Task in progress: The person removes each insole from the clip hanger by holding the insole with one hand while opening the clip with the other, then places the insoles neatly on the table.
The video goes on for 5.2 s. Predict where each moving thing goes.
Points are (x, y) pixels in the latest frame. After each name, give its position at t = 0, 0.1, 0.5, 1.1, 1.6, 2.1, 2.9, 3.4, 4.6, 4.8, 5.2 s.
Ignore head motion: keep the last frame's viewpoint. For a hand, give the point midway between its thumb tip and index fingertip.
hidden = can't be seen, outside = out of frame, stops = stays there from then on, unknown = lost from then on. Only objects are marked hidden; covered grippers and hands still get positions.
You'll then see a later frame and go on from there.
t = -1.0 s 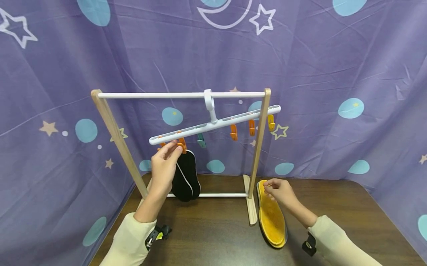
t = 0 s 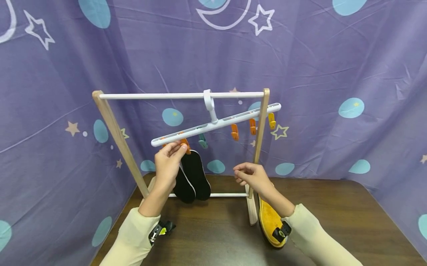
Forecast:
black insole: (196, 175) (197, 176) (198, 177) (199, 176) (199, 177) (199, 180) (199, 182) stops
right hand: (230, 172) (226, 171) (216, 171) (205, 170) (200, 171) (200, 174) stops

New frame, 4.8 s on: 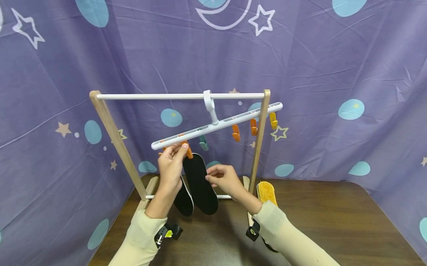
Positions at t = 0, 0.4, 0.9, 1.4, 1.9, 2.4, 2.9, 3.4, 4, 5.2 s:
black insole: (199, 184) (200, 185) (200, 186) (201, 186) (203, 189) (206, 191) (211, 191) (216, 191) (220, 192) (240, 194)
right hand: (201, 176) (201, 177) (201, 177) (201, 177) (203, 180) (206, 181) (212, 181) (217, 182) (222, 181) (241, 185)

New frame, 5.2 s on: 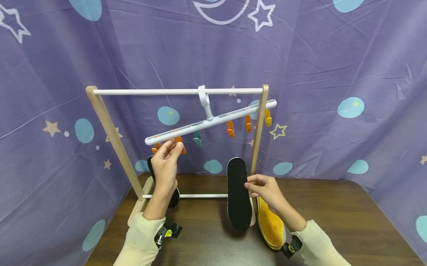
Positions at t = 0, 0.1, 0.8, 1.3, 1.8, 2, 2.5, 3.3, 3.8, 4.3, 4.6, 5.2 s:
black insole: (239, 194) (240, 193) (255, 196) (267, 196) (271, 198) (270, 199) (270, 205) (270, 207) stops
right hand: (241, 184) (242, 184) (255, 186) (267, 185) (270, 185) (270, 187) (270, 192) (270, 195) (269, 195) (268, 196) stops

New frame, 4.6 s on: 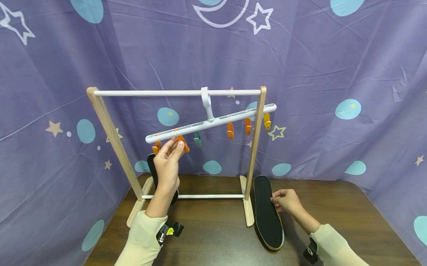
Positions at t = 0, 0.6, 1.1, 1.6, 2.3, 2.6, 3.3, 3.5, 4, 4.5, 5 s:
left hand: (175, 141) (175, 140) (175, 141) (176, 141) (175, 142) (175, 141) (174, 142) (174, 143) (176, 148) (184, 163) (147, 157)
right hand: (267, 200) (267, 202) (267, 204) (267, 204) (267, 204) (267, 204) (267, 202) (267, 201) (268, 195) (266, 193) (261, 190)

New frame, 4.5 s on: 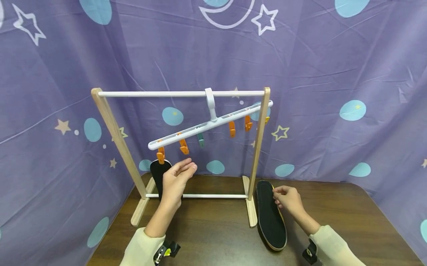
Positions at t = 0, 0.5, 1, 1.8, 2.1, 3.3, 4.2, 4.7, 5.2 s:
black insole: (159, 180) (159, 180) (169, 189) (167, 190) (171, 191) (182, 192) stops
left hand: (188, 162) (153, 156) (154, 151) (157, 155) (159, 155) (168, 160) stops
right hand: (269, 193) (264, 190) (256, 188) (233, 182) (225, 181) (195, 180) (186, 185) stops

